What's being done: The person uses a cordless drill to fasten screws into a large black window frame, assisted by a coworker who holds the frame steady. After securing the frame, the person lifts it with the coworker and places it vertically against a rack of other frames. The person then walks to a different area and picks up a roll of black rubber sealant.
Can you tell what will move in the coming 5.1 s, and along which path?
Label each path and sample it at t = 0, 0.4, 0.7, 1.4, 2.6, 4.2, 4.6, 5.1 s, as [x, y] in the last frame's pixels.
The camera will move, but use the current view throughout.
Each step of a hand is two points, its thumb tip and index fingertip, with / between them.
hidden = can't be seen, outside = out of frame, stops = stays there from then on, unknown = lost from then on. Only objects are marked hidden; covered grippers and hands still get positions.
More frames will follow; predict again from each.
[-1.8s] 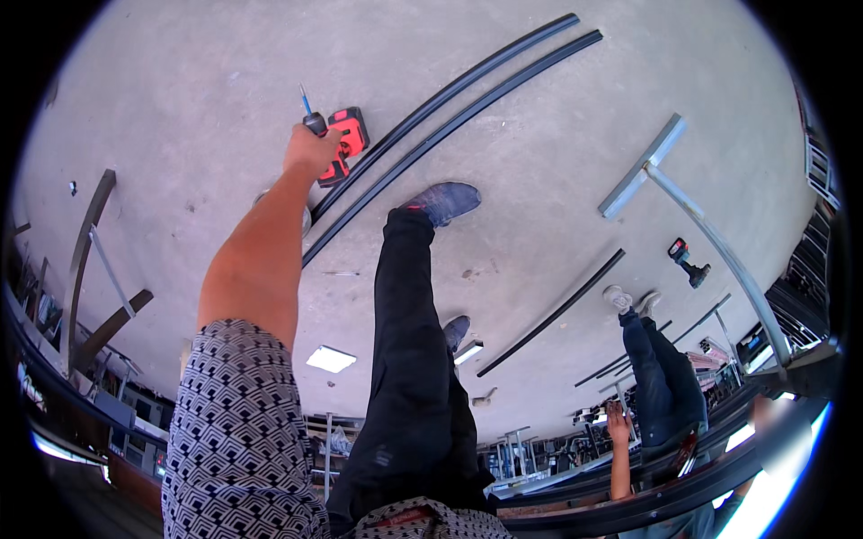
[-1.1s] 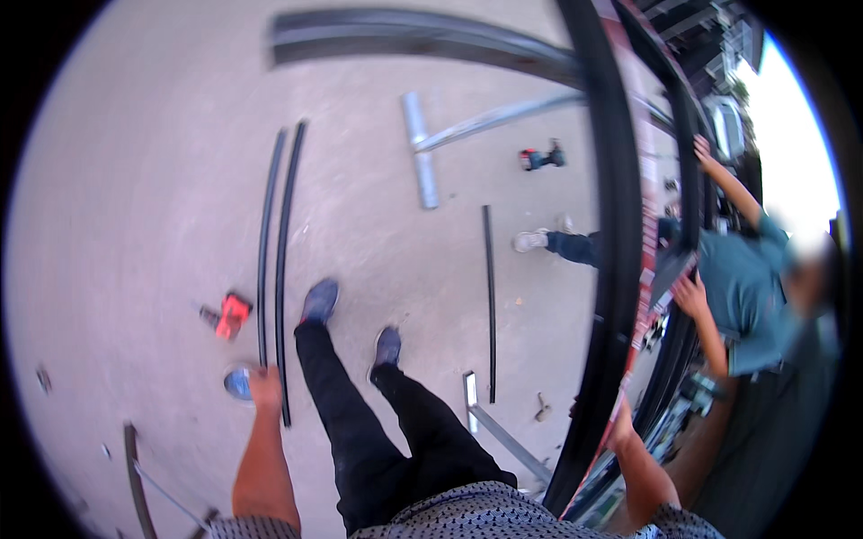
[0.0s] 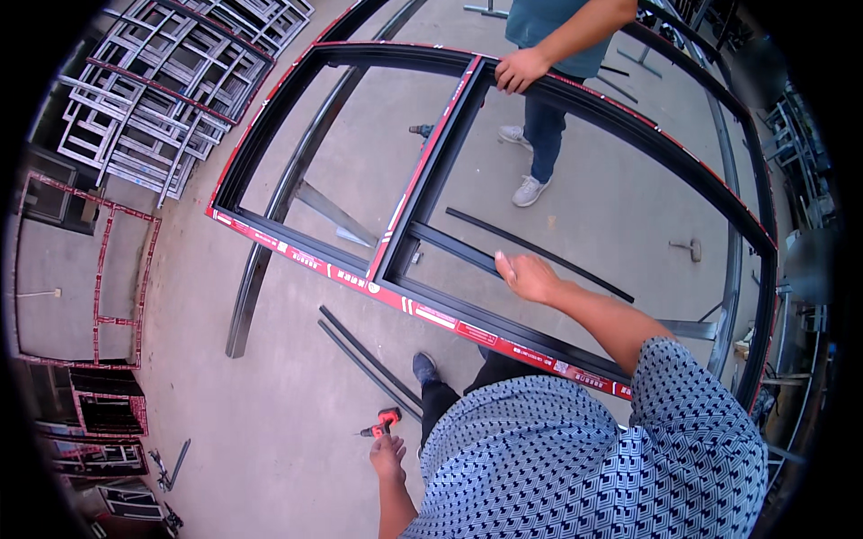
large black window frame with red tape: [499, 189] [499, 189] [499, 189] [499, 189] [499, 189] [499, 189] [480, 190] [466, 191]
long black profile strip: [539, 286] [569, 282] [568, 263] [457, 319] [538, 298] [495, 301] stops
left hand: [387, 435]/[389, 435] [402, 445]/[404, 446] [406, 445]/[408, 447] [391, 427]/[396, 431] [390, 449]/[393, 451] [388, 421]/[393, 425] [330, 351]/[331, 350] [326, 226]/[323, 225]
right hand: [494, 259]/[512, 280] [491, 256]/[519, 263] [483, 274]/[513, 258] [367, 359]/[398, 317] [516, 293]/[523, 281] [485, 311]/[493, 307] [473, 341]/[481, 313] [479, 344]/[490, 316]

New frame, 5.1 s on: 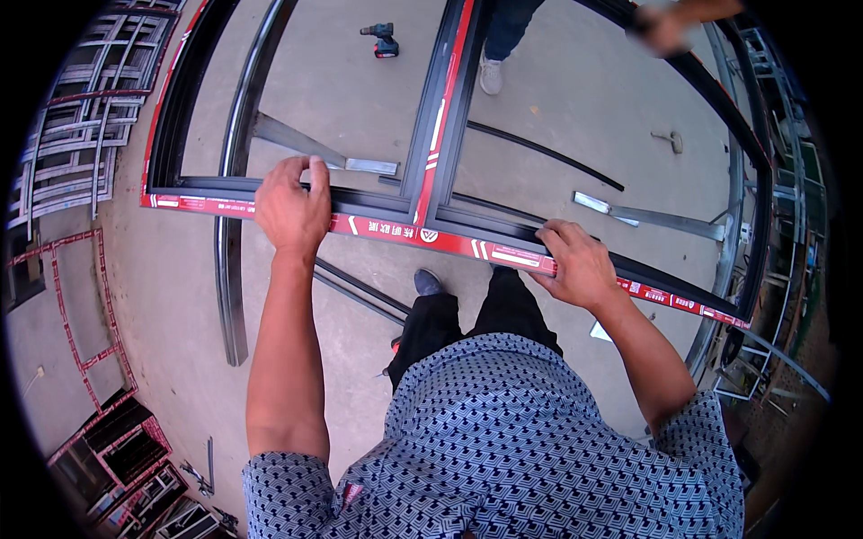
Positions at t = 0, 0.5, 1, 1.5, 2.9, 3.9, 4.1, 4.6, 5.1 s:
large black window frame with red tape: [479, 88] [463, 87] [451, 89] [480, 52] [550, 32] [517, 17] [514, 13] outside outside
left hand: [313, 161]/[306, 161] [319, 167]/[318, 171] [317, 170]/[319, 176] [317, 171]/[316, 177] [314, 174]/[313, 179] [317, 172]/[316, 179] [316, 172]/[314, 178] [313, 177]/[310, 183] [327, 168]/[324, 177]

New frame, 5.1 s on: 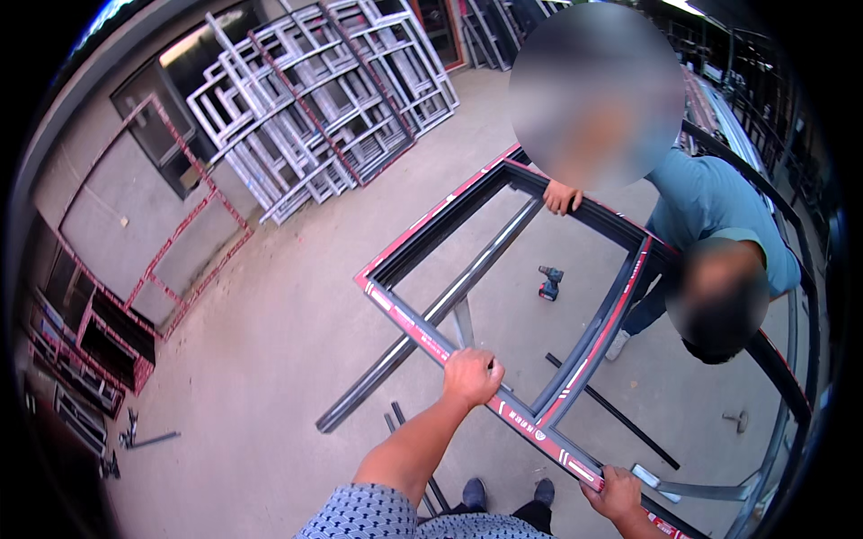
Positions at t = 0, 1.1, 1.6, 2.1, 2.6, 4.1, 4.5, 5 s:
large black window frame with red tape: [634, 290] [623, 281] [646, 269] [626, 274] [632, 279] [707, 293] [713, 293] [707, 288]
left hand: [496, 362]/[489, 366] [504, 361]/[497, 364] [503, 361]/[496, 364] [502, 360]/[495, 364] [504, 359]/[498, 361] [496, 372]/[491, 370] [525, 410]/[522, 397] [521, 415]/[513, 391]
right hand: [585, 487]/[604, 477] [597, 482]/[611, 475] [589, 485]/[609, 477] [596, 477]/[610, 474] [595, 481]/[613, 471] [569, 483]/[589, 472] [576, 485]/[593, 471] [702, 536]/outside

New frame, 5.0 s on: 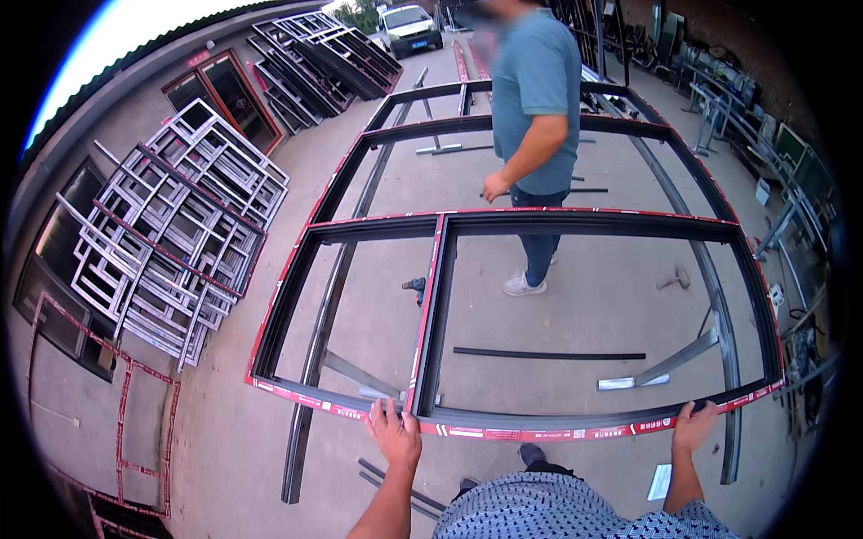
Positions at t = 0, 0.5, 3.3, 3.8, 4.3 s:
large black window frame with red tape: [506, 222] [505, 224] [332, 249] [296, 253] [254, 278]
left hand: [405, 415]/[388, 401] [400, 418]/[376, 433] [336, 388]/[363, 394] [285, 360]/[311, 365] [282, 375]/[300, 367]
right hand: [690, 402]/[705, 403] [726, 409]/[709, 401] unknown

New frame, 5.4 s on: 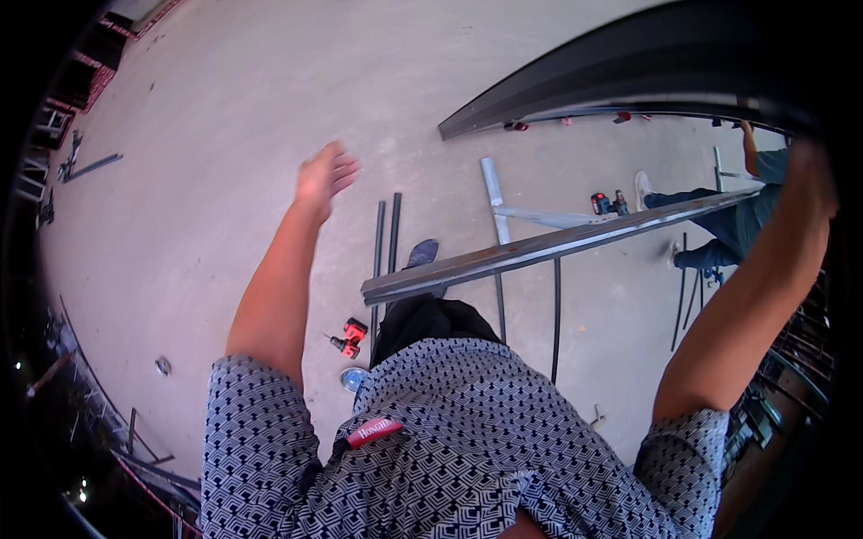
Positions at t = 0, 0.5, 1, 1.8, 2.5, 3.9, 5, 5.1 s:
left hand: [337, 141]/[342, 152] [319, 381]/[326, 384] [251, 294]/[256, 295] [214, 235]/[210, 240] outside unknown

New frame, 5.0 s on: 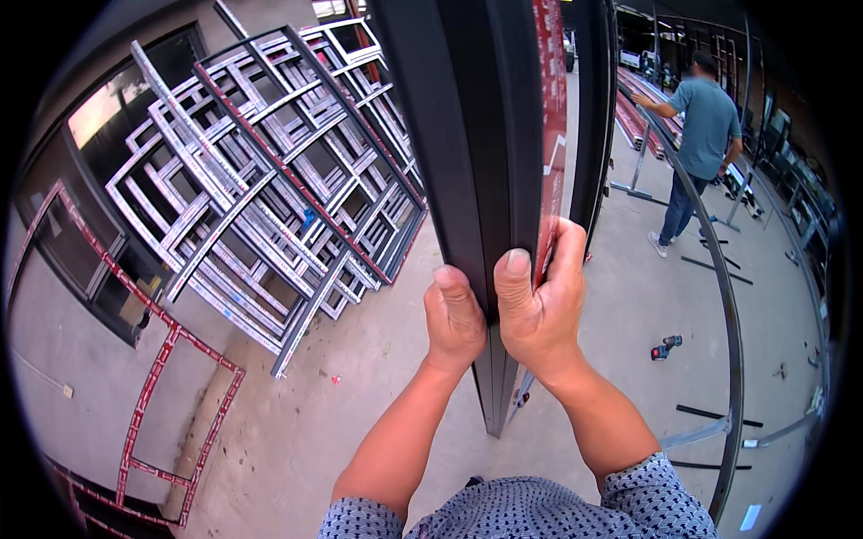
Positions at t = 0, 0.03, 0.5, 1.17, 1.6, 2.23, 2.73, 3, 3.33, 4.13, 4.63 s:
large black window frame with red tape: [519, 175] [519, 176] [523, 167] [529, 171] [572, 171] [520, 159] [449, 161] [461, 158] [491, 167] [502, 186] [520, 221]
left hand: [449, 273]/[488, 237] [449, 272]/[487, 238] [449, 271]/[490, 238] [450, 243]/[489, 220] [354, 0]/[427, 2] [288, 60]/[345, 57] [295, 58]/[379, 50] [295, 58]/[384, 55] [306, 56]/[370, 41] [359, 25]/[419, 90] [426, 2]/[467, 69]
right hand: [491, 259]/[537, 225] [492, 257]/[537, 224] [500, 250]/[541, 224] [509, 240]/[548, 219] [472, 242]/[526, 221] [405, 243]/[468, 216] [416, 224]/[470, 202] [415, 217]/[467, 201] [418, 216]/[468, 203] [478, 212]/[516, 206] [545, 223]/[565, 212]

